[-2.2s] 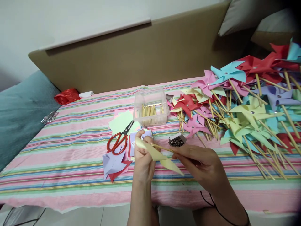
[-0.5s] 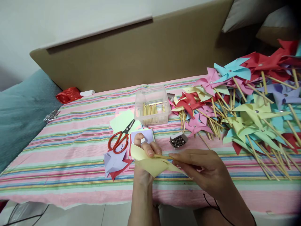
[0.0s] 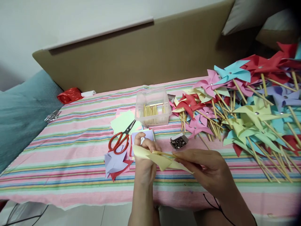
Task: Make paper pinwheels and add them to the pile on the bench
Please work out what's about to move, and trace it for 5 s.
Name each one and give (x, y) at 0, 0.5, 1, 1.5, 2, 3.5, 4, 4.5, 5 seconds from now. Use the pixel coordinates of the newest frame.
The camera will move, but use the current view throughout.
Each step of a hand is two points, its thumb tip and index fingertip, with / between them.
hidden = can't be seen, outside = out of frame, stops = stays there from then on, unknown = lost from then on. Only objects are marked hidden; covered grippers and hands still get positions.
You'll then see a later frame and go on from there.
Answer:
yellow paper pinwheel head: (161, 161) (161, 157) (167, 151) (161, 162) (162, 162) (160, 162) stops
wooden stick: (172, 156) (179, 139) (177, 140) (168, 154) (168, 153) (169, 154) (169, 155) stops
left hand: (156, 152)/(144, 136) (157, 151)/(144, 135) (163, 149)/(150, 136) (152, 151)/(145, 139) (157, 158)/(144, 136) (155, 153)/(146, 138) (156, 153)/(145, 139) (157, 157)/(145, 141) (157, 159)/(144, 141)
right hand: (181, 160)/(172, 155) (188, 147)/(180, 142) (184, 148)/(177, 146) (173, 157)/(164, 157) (175, 158)/(166, 155) (177, 157)/(168, 154) (178, 159)/(168, 156) (177, 160)/(166, 156) (176, 160)/(165, 158)

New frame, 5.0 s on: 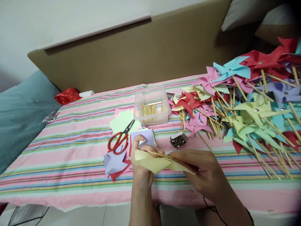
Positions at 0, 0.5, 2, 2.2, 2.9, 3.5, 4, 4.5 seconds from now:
yellow paper pinwheel head: (159, 164) (159, 168) (163, 141) (158, 142) (161, 127) (145, 124) stops
wooden stick: (168, 157) (169, 160) (173, 147) (169, 145) (173, 141) (158, 143) stops
left hand: (156, 159)/(143, 141) (151, 161)/(143, 143) (155, 139)/(143, 134) (150, 138)/(140, 136) (167, 141)/(160, 135) (156, 135)/(156, 135) (157, 136)/(156, 134) (156, 135)/(155, 132)
right hand: (176, 160)/(165, 158) (176, 164)/(165, 161) (177, 150)/(175, 149) (178, 149)/(175, 147) (174, 145)/(172, 148) (175, 142)/(172, 143) (166, 152)/(165, 148) (167, 148)/(168, 152)

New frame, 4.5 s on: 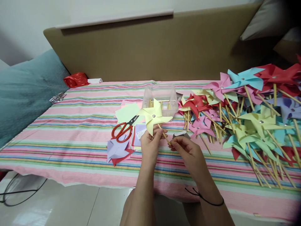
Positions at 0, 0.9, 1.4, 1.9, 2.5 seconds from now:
yellow paper pinwheel head: (154, 116) (95, 141) outside hidden hidden
wooden stick: (165, 136) (132, 187) hidden hidden hidden
left hand: (164, 128)/(162, 125) (123, 181)/(124, 155) unknown
right hand: (172, 141)/(172, 145) outside outside outside unknown

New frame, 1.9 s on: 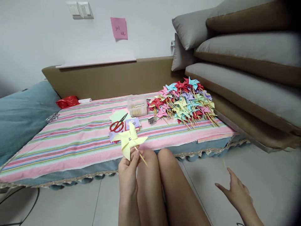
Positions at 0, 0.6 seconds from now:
yellow paper pinwheel head: (130, 139) (137, 140)
left hand: (140, 150)/(138, 146) (146, 151)/(146, 148)
right hand: (218, 176)/(225, 171) (207, 160)/(205, 154)

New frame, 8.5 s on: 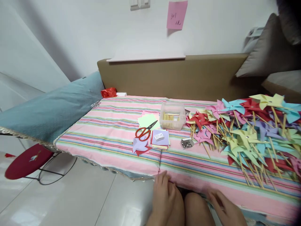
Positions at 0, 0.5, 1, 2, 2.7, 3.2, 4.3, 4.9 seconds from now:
purple paper square: (160, 137) (160, 137) (161, 136) (173, 128) (189, 174) outside outside outside
small white box: (159, 136) (159, 136) (147, 133) (159, 134) (162, 137) stops
left hand: (169, 184)/(171, 177) (159, 139)/(158, 136) (149, 133)/(147, 134) (160, 138)/(157, 134) (170, 165)/(187, 175) outside outside/(194, 225) outside/(184, 215)
right hand: (207, 191)/(203, 191) (164, 144)/(162, 142) (166, 142)/(164, 144) (177, 133)/(177, 134) (205, 196)/(206, 194) outside outside outside

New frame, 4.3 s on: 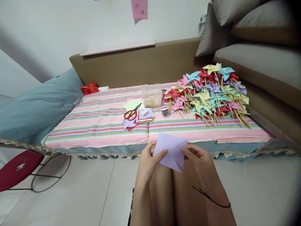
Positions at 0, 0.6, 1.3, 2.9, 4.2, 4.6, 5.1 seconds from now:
purple paper square: (170, 151) (164, 147) (168, 147) (170, 163) (168, 164) (171, 151) (166, 155)
left hand: (167, 148)/(164, 143) (163, 145)/(159, 142) (169, 148)/(165, 142) (166, 151)/(165, 143) (169, 154)/(163, 147) (166, 149)/(154, 137) (168, 148)/(156, 138)
right hand: (181, 147)/(182, 153) (177, 152)/(173, 152) (172, 148)/(175, 145) (171, 156)/(175, 141) (170, 158)/(173, 142) (174, 148)/(182, 139) (168, 151)/(176, 140)

